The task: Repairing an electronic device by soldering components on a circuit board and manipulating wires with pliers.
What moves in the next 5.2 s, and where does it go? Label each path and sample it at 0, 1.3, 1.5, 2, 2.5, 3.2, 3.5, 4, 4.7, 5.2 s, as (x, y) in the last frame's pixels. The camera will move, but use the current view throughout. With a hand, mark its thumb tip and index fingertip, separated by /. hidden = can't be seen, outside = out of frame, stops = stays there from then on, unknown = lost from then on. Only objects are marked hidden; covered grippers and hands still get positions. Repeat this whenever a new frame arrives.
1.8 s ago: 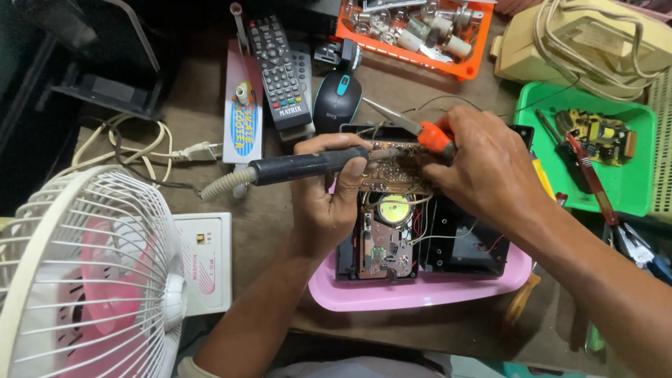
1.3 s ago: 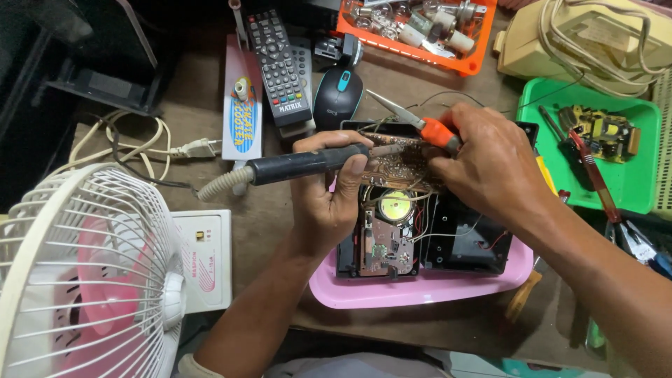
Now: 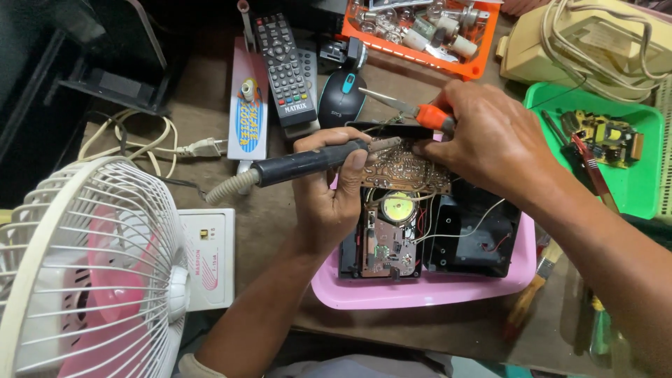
orange-handled pliers: (428, 116) (501, 132) (508, 133) (509, 133) (495, 134) (488, 134) stops
right hand: (418, 152)/(442, 119) (497, 145)/(532, 148) (514, 150)/(536, 138) (537, 140)/(530, 108) (520, 134)/(511, 106) (515, 134)/(503, 107) (512, 131)/(501, 109) (518, 136)/(509, 122) (501, 142)/(508, 118) (514, 113)/(516, 124)

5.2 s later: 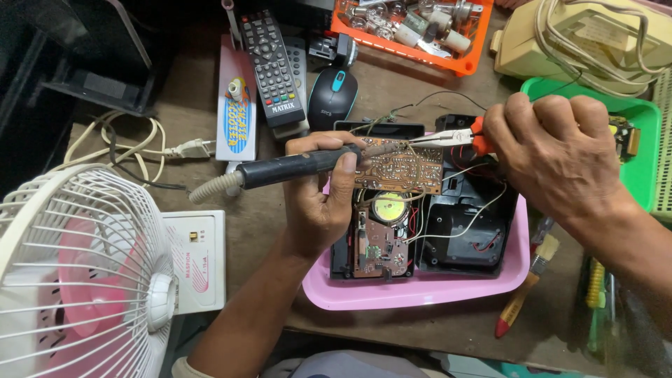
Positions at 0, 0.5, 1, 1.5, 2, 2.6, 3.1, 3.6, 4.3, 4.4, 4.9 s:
black soldering iron: (304, 164) (304, 165) (306, 166) (309, 168) (313, 172) (317, 177) (326, 185) (324, 185) (320, 182) (320, 182) (325, 192)
orange-handled pliers: (480, 136) (481, 139) (480, 145) (480, 147) (482, 150) (482, 152) (483, 151) (482, 150) (483, 148) (483, 150) (482, 154)
left hand: (350, 159)/(336, 146) (352, 160)/(338, 148) (352, 160)/(338, 147) (354, 163)/(341, 149) (359, 165)/(345, 154) (362, 166)/(349, 156) (371, 173)/(355, 162) (369, 171)/(355, 161) (366, 172)/(352, 161) (366, 172)/(352, 161) (372, 181)/(356, 169)
right hand: (509, 111)/(512, 122) (497, 129)/(503, 122) (482, 140)/(502, 137) (489, 151)/(497, 138) (489, 163)/(501, 146) (488, 158)/(502, 146) (491, 168)/(503, 157) (497, 154)/(512, 146) (516, 148)/(508, 123) (518, 153)/(509, 137) (519, 158)/(513, 155)

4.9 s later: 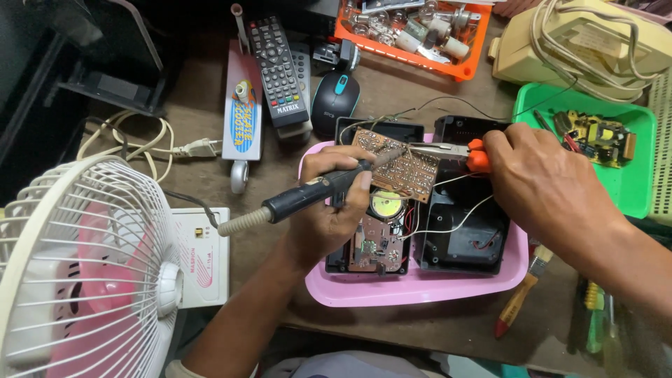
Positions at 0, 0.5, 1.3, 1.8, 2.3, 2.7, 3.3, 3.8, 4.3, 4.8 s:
black soldering iron: (322, 187) (329, 215) (339, 224) (329, 199) (336, 183) (340, 183) (339, 188) (313, 172) (312, 149) (305, 129)
orange-handled pliers: (476, 155) (475, 162) (489, 162) (492, 176) (505, 207) (496, 256) (570, 268) (574, 187) (603, 106) (386, 128)
brown circuit board: (396, 165) (395, 170) (396, 169) (400, 171) (410, 168) (412, 169) (424, 161) (430, 145) stops
left hand: (367, 177)/(352, 165) (373, 199)/(367, 181) (379, 205)/(376, 188) (375, 190)/(369, 168) (382, 172)/(376, 152) (385, 172)/(381, 150) (383, 170)/(376, 151) (362, 161)/(346, 133) (366, 148)/(357, 128) (367, 137)/(364, 98)
right hand: (510, 159)/(505, 157) (497, 160)/(507, 160) (510, 163)/(527, 161) (505, 193)/(519, 180) (487, 222)/(504, 219) (510, 272)/(509, 263) (576, 282)/(555, 264) (587, 198)/(605, 188) (573, 120)/(591, 109) (392, 137)/(420, 131)

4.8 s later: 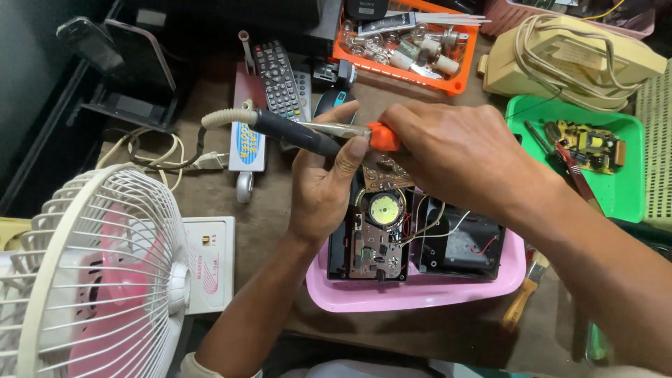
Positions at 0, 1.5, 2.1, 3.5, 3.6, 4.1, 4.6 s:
black soldering iron: (302, 136) (275, 141) (279, 140) (268, 141) stops
orange-handled pliers: (378, 135) (357, 133) (358, 135) (345, 129) stops
thin wire with potentiometer: hidden (433, 42) (430, 78) (464, 106) (463, 106) (458, 113) (454, 99)
left hand: (359, 141)/(356, 107) (327, 130)/(331, 123) (330, 132)/(336, 124) (315, 127)/(323, 123) stops
right hand: (384, 143)/(410, 137) (480, 6)/(477, 12) (507, 2)/(512, 38) (498, 66)/(508, 52) (481, 52)/(468, 43) (426, 81)/(421, 69) (489, 25)/(486, 20)

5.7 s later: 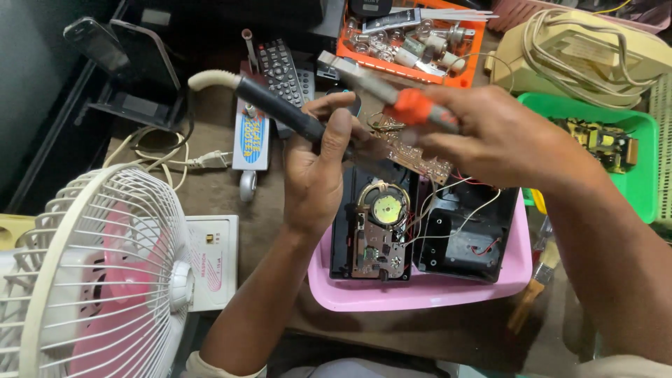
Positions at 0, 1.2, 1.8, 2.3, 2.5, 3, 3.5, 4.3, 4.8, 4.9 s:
black soldering iron: (292, 116) (309, 117) (293, 100) (294, 79) (281, 84) (280, 92) (275, 94) stops
orange-handled pliers: (410, 105) (489, 126) (512, 111) (496, 114) (492, 115) (504, 117) (431, 213) (491, 137) (492, 167) (510, 145)
brown circuit board: (412, 151) (419, 142) (423, 136) stops
left hand: (342, 116)/(352, 100) (350, 125)/(353, 124) (328, 92)/(341, 91) (316, 81)/(328, 67) (310, 85)/(310, 64) (307, 93)/(307, 67) (297, 90)/(304, 73) stops
right hand: (416, 139)/(399, 118) (480, 152)/(476, 150) (500, 137)/(486, 127) (479, 139)/(475, 127) (478, 141)/(470, 128) (487, 142)/(488, 130) (446, 228)/(417, 198) (482, 166)/(462, 167) (494, 196)/(466, 186) (506, 175)/(480, 166)

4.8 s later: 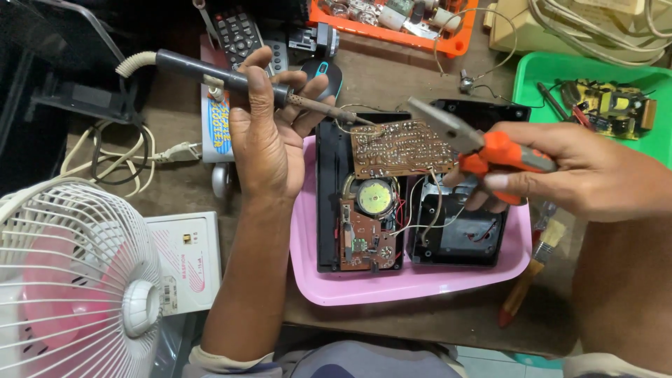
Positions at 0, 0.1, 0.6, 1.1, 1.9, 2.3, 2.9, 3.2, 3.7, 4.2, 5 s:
black soldering iron: (230, 79) (229, 78) (233, 84) (237, 94) (204, 106) (196, 116) (247, 103) (260, 106) (266, 106) (278, 113) (285, 113)
orange-handled pliers: (489, 150) (510, 125) (490, 88) (476, 91) (508, 69) (562, 42) (572, 42) (548, 57) (503, 107) (496, 101) (484, 105)
left hand: (252, 75)/(268, 55) (255, 75)/(268, 54) (274, 80)/(270, 53) (278, 88)/(272, 61) (249, 109)/(226, 69) (235, 124)/(235, 83) (286, 117)/(275, 81) (302, 118)/(287, 82) (308, 116)/(288, 80) (317, 125)/(302, 85) (321, 126)/(309, 86)
right hand: (491, 184)/(460, 172) (504, 161)/(476, 150) (465, 121)/(485, 107) (449, 124)/(466, 109) (480, 92)/(486, 79) (550, 57)/(524, 57) (570, 55)/(530, 58) (570, 60)/(511, 65) (509, 133)/(517, 73) (502, 120)/(515, 66) (496, 128)/(503, 76)

